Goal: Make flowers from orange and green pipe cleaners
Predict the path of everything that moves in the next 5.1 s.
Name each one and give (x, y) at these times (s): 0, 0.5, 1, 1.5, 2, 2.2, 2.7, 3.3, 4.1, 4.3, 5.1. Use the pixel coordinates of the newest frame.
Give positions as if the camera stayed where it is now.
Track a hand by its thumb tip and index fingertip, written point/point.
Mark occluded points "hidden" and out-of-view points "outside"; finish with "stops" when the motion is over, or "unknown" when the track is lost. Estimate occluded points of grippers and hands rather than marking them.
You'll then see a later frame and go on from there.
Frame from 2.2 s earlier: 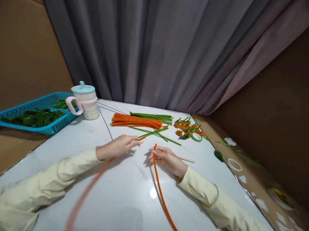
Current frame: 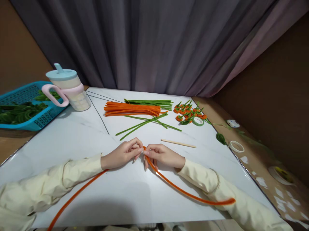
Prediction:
orange pipe cleaner: (182, 191) (182, 192) (182, 192) (184, 190) (182, 189) (182, 190) (179, 193) (182, 195) (168, 193) (165, 196) (174, 184)
left hand: (144, 149)/(142, 152) (144, 148)/(142, 152) (143, 149)/(141, 152) (143, 150)/(142, 154) (142, 146)/(141, 152) (141, 147)/(142, 152) (141, 149)/(141, 152) (142, 149)/(142, 153) (140, 145)/(141, 149) (140, 146)/(141, 149) (143, 143)/(136, 156)
right hand: (143, 151)/(146, 159) (142, 151)/(143, 157) (143, 152)/(144, 158) (145, 154)/(146, 158) (144, 150)/(143, 155) (144, 150)/(145, 156) (143, 151)/(148, 156) (146, 153)/(147, 157) (145, 144)/(141, 155) (144, 143)/(139, 155) (143, 147)/(145, 156)

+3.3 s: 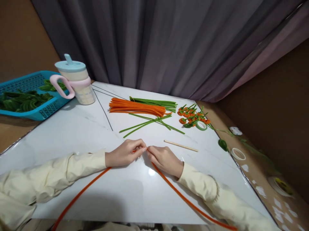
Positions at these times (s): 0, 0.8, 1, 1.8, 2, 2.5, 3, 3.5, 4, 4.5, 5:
orange pipe cleaner: (92, 182) (94, 183) (94, 183) (95, 180) (95, 180) (96, 181) (97, 181) (101, 180) stops
orange pipe cleaner: (184, 198) (172, 196) (169, 198) (179, 186) stops
left hand: (146, 149)/(145, 152) (145, 144)/(145, 148) (145, 145)/(145, 148) (148, 143)/(139, 155) (148, 146)/(139, 154) (147, 146)/(140, 154) (147, 145)/(143, 154) (145, 143)/(139, 152) (146, 144)/(143, 152) stops
right hand: (149, 153)/(150, 157) (151, 144)/(146, 154) (150, 143)/(143, 155) (148, 147)/(149, 156) (148, 148)/(149, 157) (148, 148)/(148, 156) (147, 147)/(147, 155) (149, 146)/(148, 154) stops

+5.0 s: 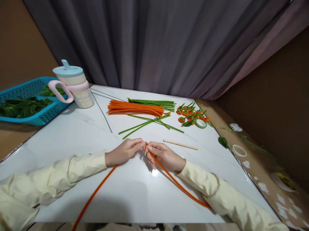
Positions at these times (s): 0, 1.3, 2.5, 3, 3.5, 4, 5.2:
orange pipe cleaner: (102, 183) (97, 181) (100, 181) (98, 184) (96, 184) (96, 184) (95, 187)
orange pipe cleaner: (178, 185) (179, 185) (174, 163) (177, 169) (177, 173) (177, 174) (174, 181)
thin wooden stick: (181, 145) (181, 145) (189, 123) (166, 170) (168, 172) (168, 173) (166, 147)
left hand: (145, 144)/(141, 152) (147, 145)/(141, 152) (145, 143)/(137, 150) (141, 154)/(138, 160) (142, 158)/(139, 166) (142, 158)/(139, 164) (146, 155)/(137, 162)
right hand: (148, 147)/(148, 153) (149, 151)/(148, 152) (185, 127)/(182, 123) (150, 149)/(146, 153) (150, 154)/(149, 163) (150, 157)/(146, 163) (156, 152)/(151, 156)

